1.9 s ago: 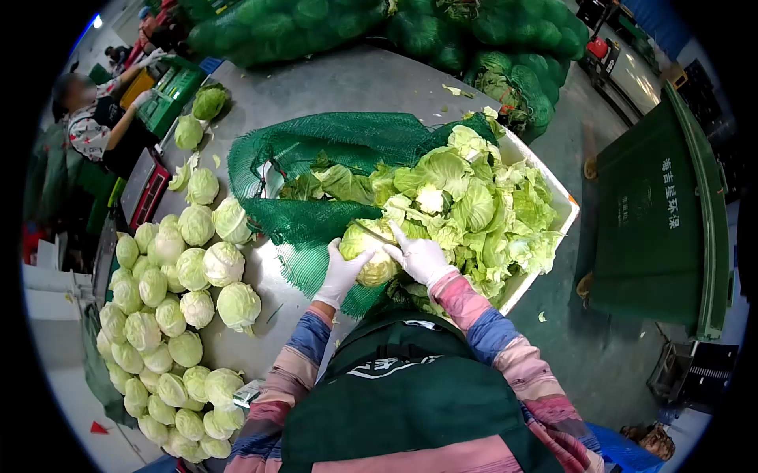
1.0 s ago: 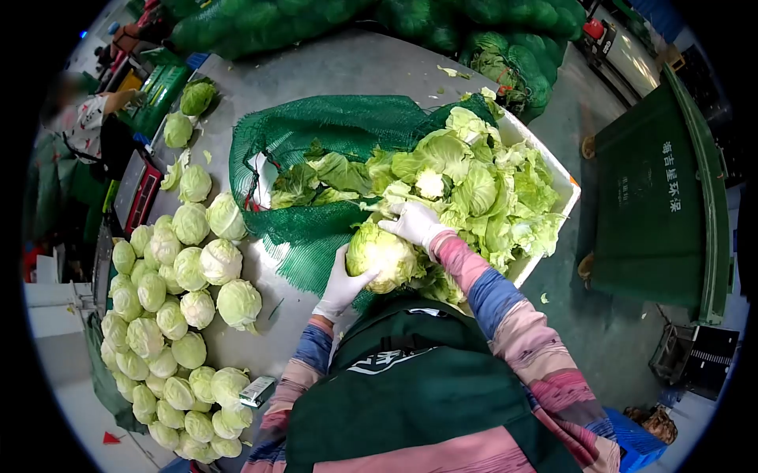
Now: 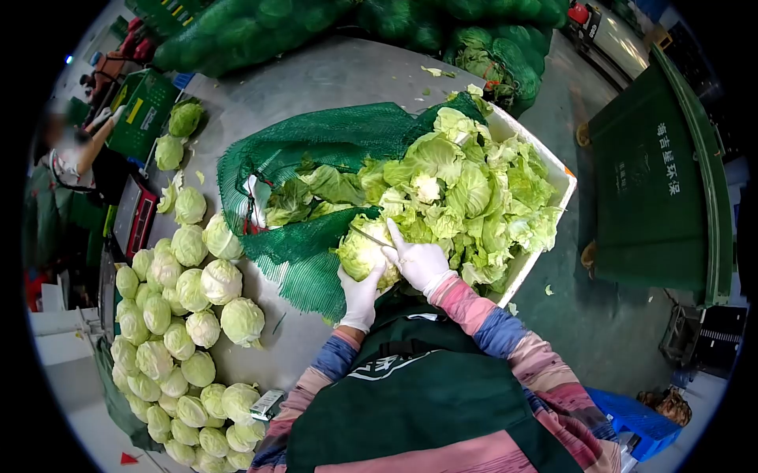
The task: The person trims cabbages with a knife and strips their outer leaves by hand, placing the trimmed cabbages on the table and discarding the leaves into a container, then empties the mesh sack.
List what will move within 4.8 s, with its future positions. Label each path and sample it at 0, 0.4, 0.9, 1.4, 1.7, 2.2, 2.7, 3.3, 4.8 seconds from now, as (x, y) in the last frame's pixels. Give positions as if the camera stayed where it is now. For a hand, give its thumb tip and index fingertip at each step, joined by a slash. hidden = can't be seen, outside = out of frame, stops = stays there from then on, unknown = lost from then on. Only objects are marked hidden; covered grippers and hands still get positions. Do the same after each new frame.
pale green cabbage: (368, 251) (377, 253) (368, 255) (373, 235) (386, 245) (386, 235) (377, 238) (369, 238) (365, 245)
knife with wooden handle: (379, 241) (389, 237) (402, 233) (419, 213) (412, 222) (392, 230) hidden hidden (376, 214)
left hand: (383, 264)/(352, 255) (385, 267)/(353, 261) (378, 273)/(365, 268) (389, 264)/(343, 220) (383, 279)/(373, 220) (403, 261)/(366, 217) (389, 260)/(344, 230) (373, 260)/(340, 222) (370, 275)/(337, 232)
right hand: (385, 252)/(391, 221) (403, 217)/(412, 214) (383, 241)/(404, 224) (410, 216)/(419, 211) (402, 239)/(411, 217) (397, 241)/(412, 213) (423, 214)/(432, 208) (436, 241)/(449, 217) (368, 250)/(385, 202)

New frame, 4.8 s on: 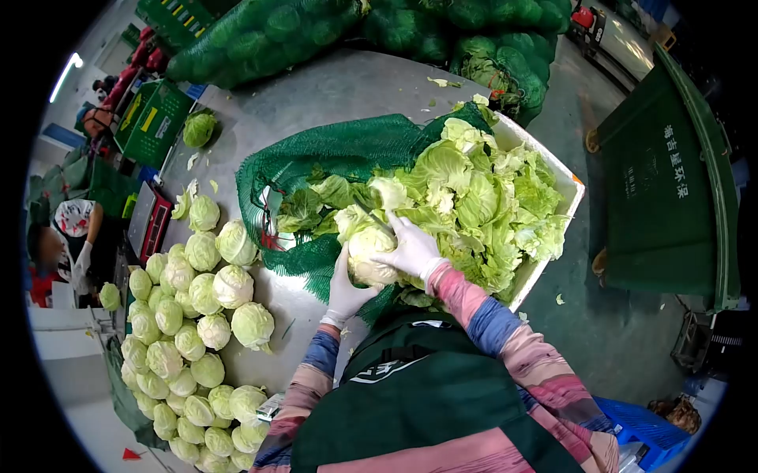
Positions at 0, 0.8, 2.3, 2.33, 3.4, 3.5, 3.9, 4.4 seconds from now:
pale green cabbage: (371, 253) (358, 244) (402, 219) (401, 222) (362, 209) (361, 208) (322, 215) (336, 223)
knife with wooden handle: (381, 223) (396, 220) hidden hidden (400, 196) (402, 197) (389, 208) (363, 229)
left hand: (376, 282)/(345, 241) (349, 269)/(344, 241) (410, 245)/(380, 199) (408, 247)/(377, 202) (377, 214)/(337, 191) (376, 210)/(337, 188) (285, 219)/(319, 207) (293, 231)/(336, 211)
right hand: (374, 258)/(390, 211) (388, 234)/(392, 216) (430, 179)/(431, 183) (433, 181)/(436, 186) (385, 224)/(418, 184) (387, 216)/(418, 180) (450, 207)/(473, 189) (395, 228)/(390, 210)

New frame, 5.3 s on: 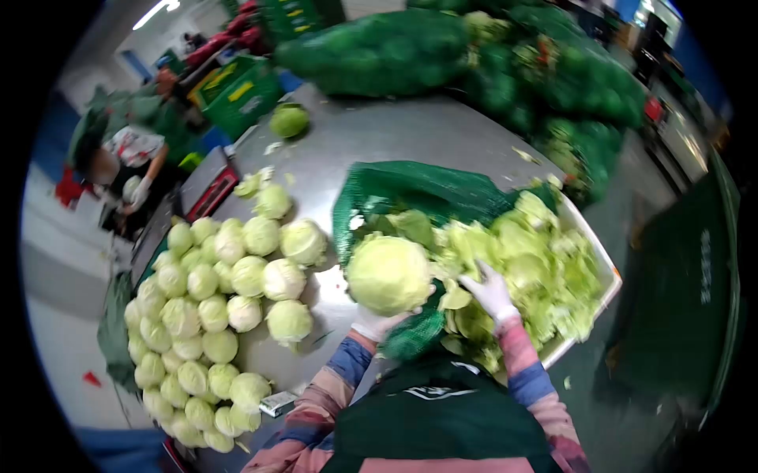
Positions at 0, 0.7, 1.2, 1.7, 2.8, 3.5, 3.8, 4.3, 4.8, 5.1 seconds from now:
pale green cabbage: (388, 274) (295, 252) (334, 246) (353, 246) (199, 242) stops
knife with wooden handle: hidden (343, 234) (383, 238) (362, 236) hidden hidden (565, 257) (562, 295) (647, 182) (707, 205)
green mesh sack: (415, 210) (415, 210) (415, 210) (415, 210) (415, 210) (433, 244) (523, 265) (524, 288) (552, 233) (596, 210)
left hand: (372, 276)/(397, 263) (332, 259)/(324, 240) (317, 253)/(349, 235) (341, 258)/(370, 238) (206, 236)/(189, 225) (385, 291)/(382, 258) (504, 330)/(504, 285) (482, 335)/(485, 316) (520, 281)/(525, 257) (535, 207)/(535, 201)
right hand: (462, 280)/(478, 259) (345, 246)/(329, 204) (372, 252)/(379, 217) (382, 263)/(377, 225) (478, 252)/(489, 237) (460, 225)/(464, 211) (563, 271)/(567, 255) (558, 308)/(567, 294) (639, 186)/(631, 176) (710, 197)/(704, 179)

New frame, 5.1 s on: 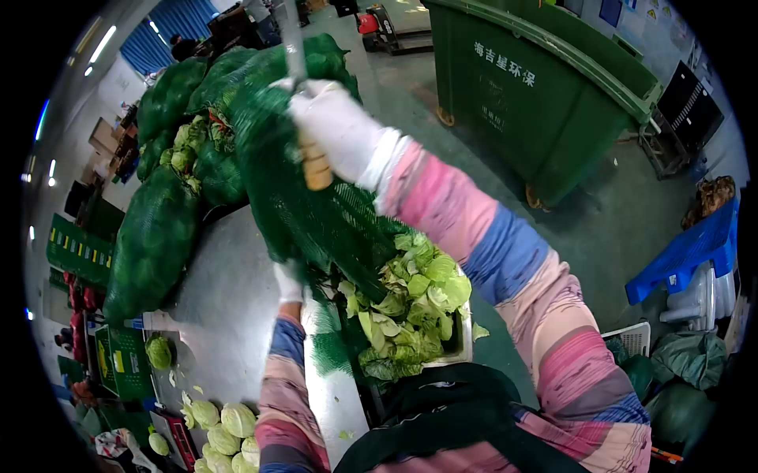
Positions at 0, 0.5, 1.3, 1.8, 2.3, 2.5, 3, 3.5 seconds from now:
knife with wooden handle: (301, 101) (384, 85) (599, 104) hidden hidden hidden hidden hidden
green mesh sack: (310, 207) (329, 208) (384, 211) (603, 330) hidden hidden (678, 373) hidden

